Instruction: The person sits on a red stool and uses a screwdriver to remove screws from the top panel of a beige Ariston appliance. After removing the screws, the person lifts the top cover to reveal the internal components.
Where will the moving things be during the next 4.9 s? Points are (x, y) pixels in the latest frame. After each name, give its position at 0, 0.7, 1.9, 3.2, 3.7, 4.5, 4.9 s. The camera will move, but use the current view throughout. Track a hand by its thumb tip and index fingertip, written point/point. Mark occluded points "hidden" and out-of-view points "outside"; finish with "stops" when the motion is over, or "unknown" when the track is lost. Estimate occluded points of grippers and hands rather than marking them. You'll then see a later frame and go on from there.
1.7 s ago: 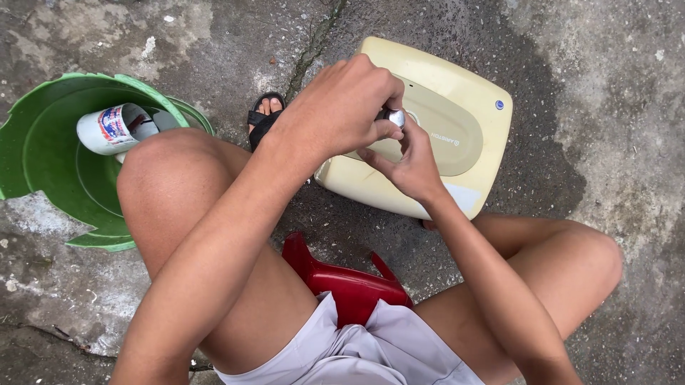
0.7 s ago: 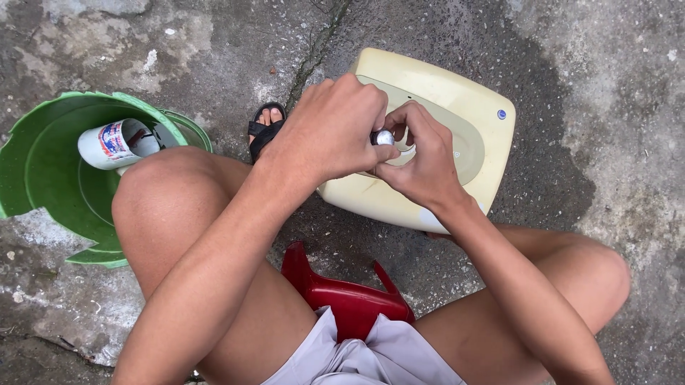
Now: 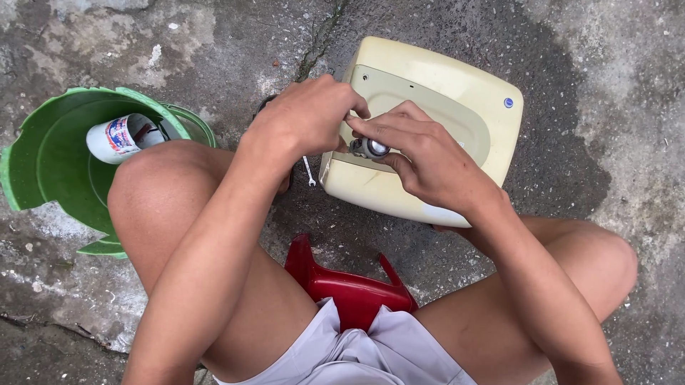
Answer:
grey and black screwdriver with metal cap: (369, 148) (360, 130) hidden hidden (353, 117) hidden hidden
left hand: (338, 153)/(359, 126) (348, 157)/(343, 148) (336, 151)/(338, 148) stops
right hand: (390, 153)/(351, 124) (344, 147)/(380, 134) (348, 168)/(367, 137) (346, 163)/(351, 123) (353, 166)/(341, 140) (326, 169)/(348, 142) (336, 161)/(355, 125)

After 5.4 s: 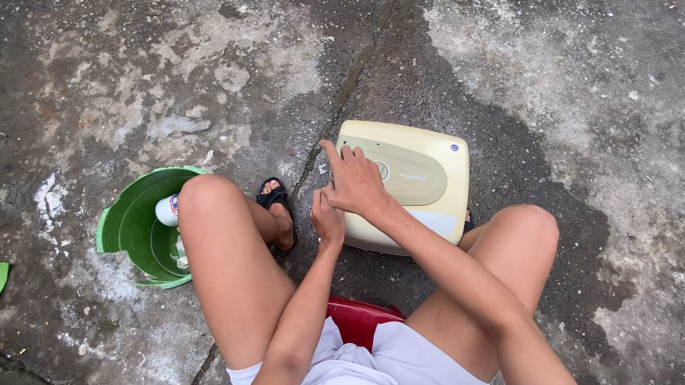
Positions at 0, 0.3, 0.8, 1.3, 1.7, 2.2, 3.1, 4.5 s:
right hand: (330, 184)/(323, 145) (324, 173)/(335, 148) (320, 179)/(334, 165) (330, 192)/(321, 145) (334, 187)/(326, 145) (319, 176)/(332, 146) (320, 171)/(335, 164) (331, 186)/(326, 131)

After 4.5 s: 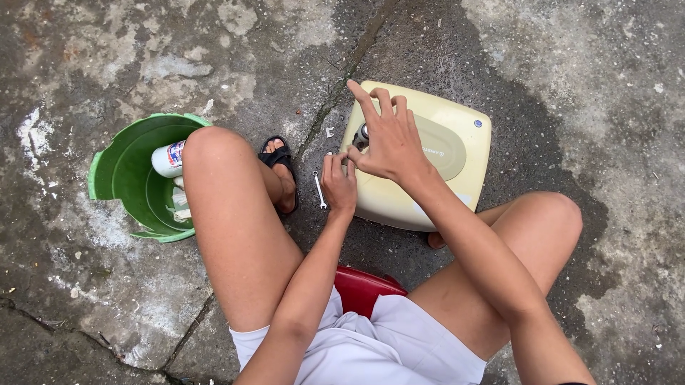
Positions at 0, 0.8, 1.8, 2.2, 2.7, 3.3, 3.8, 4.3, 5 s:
right hand: (351, 149)/(353, 86) (355, 153)/(352, 95) (366, 133)/(379, 121) (361, 138)/(367, 120) (361, 133)/(374, 103) (366, 141)/(371, 113) (344, 143)/(346, 123) (343, 143)/(346, 122) (346, 144)/(347, 117)

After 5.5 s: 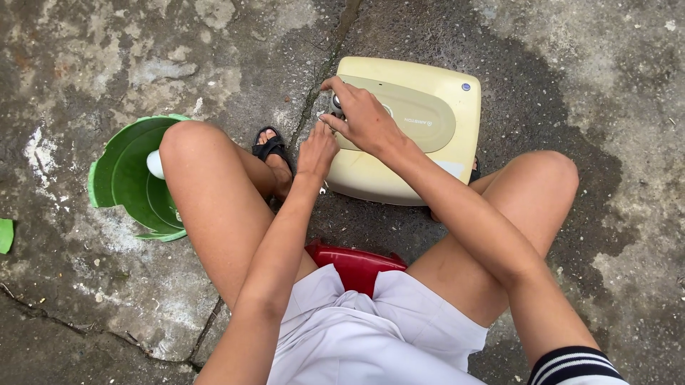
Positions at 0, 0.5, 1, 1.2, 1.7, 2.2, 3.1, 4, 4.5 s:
grey and black screwdriver with metal cap: (336, 107) (343, 101) (357, 94) (384, 86) (397, 71) (350, 35) (343, 47) (340, 55) (347, 49)
left hand: (334, 135)/(328, 132) (325, 134)/(327, 130) (329, 128)/(331, 126) (350, 121)/(344, 117) (365, 108)/(361, 105) (343, 74)/(331, 80) (346, 84)/(340, 83) (346, 84)/(344, 82) (347, 87)/(345, 81)
right hand: (327, 122)/(324, 91) (330, 111)/(333, 83) (349, 86)/(357, 53) (379, 76)/(393, 44) (398, 53)/(416, 22) (336, 23)/outside (332, 46)/(340, 27) (343, 56)/(335, 39) (328, 50)/(353, 26)

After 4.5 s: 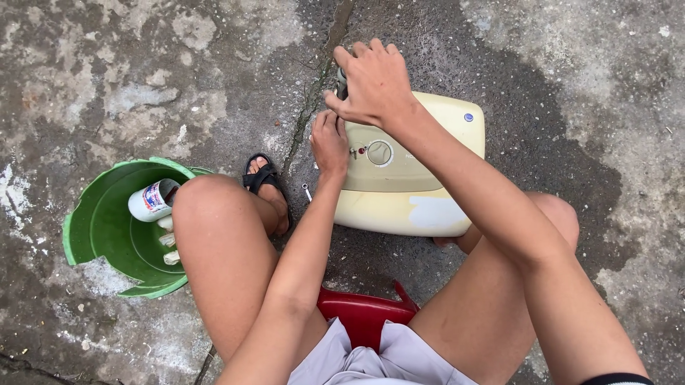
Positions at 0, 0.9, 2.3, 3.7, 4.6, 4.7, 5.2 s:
grey and black screwdriver with metal cap: (341, 86) (339, 95) (340, 84) (344, 89) (339, 84) (337, 90) (333, 72)
right hand: (322, 94)/(347, 66) (322, 87)/(338, 53) (333, 84)/(340, 43) (327, 89)/(341, 53) (341, 89)/(331, 38) (335, 102)/(324, 33) (321, 112)/(308, 53)

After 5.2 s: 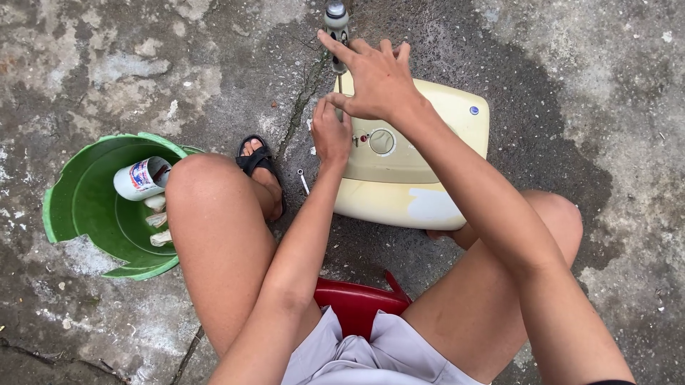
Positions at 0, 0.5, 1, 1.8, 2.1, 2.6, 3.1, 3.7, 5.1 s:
grey and black screwdriver with metal cap: (338, 53) (357, 72) (355, 72) (353, 73) (352, 70) (349, 76) (352, 65) (356, 71) (351, 74)
right hand: (326, 94)/(317, 30) (327, 99)/(340, 42) (326, 59)/(368, 65) (345, 68)/(353, 32) (346, 74)/(343, 31) (338, 83)/(334, 7) (344, 71)/(358, 44) (342, 71)/(357, 39) (339, 66)/(354, 40)

